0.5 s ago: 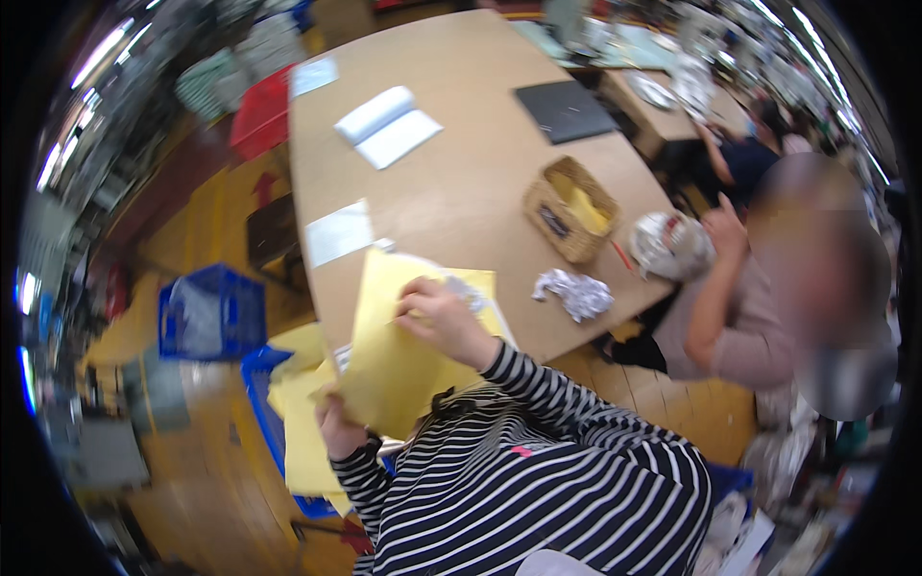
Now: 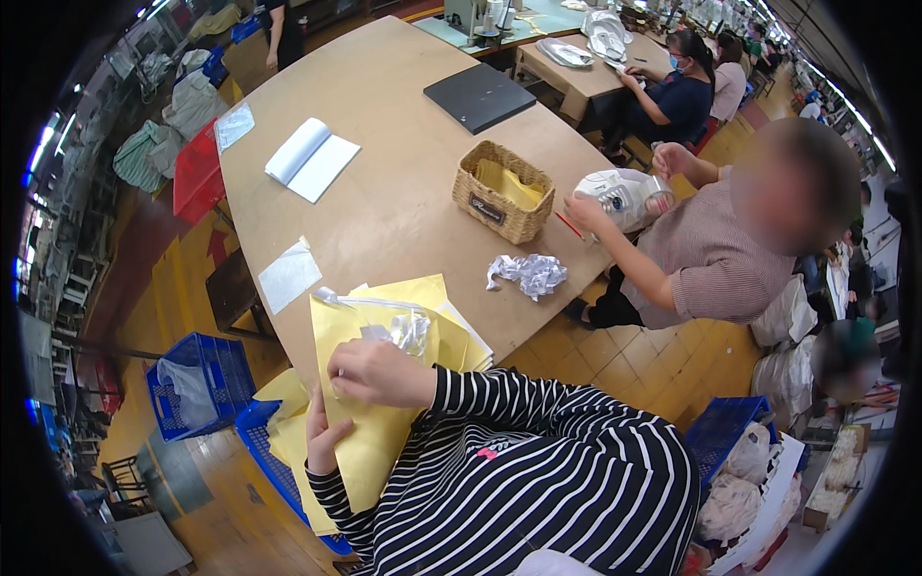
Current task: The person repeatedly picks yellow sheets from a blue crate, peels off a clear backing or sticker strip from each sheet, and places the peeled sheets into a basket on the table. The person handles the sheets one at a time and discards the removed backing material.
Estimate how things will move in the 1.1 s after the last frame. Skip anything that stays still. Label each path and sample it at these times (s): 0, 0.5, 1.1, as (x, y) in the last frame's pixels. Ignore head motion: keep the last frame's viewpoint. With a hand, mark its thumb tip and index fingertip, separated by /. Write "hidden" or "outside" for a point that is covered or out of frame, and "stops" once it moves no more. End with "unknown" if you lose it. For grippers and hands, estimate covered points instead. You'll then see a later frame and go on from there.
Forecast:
yellow sheet: (366, 418) (372, 422) (385, 436)
silver fabric piece with white strip: (402, 327) (421, 326) (404, 346)
left hand: (348, 427)/(336, 378) (351, 440)/(339, 387) (348, 404)/(322, 370)
right hand: (341, 380)/(341, 372) (367, 351)/(344, 318) (348, 392)/(344, 394)

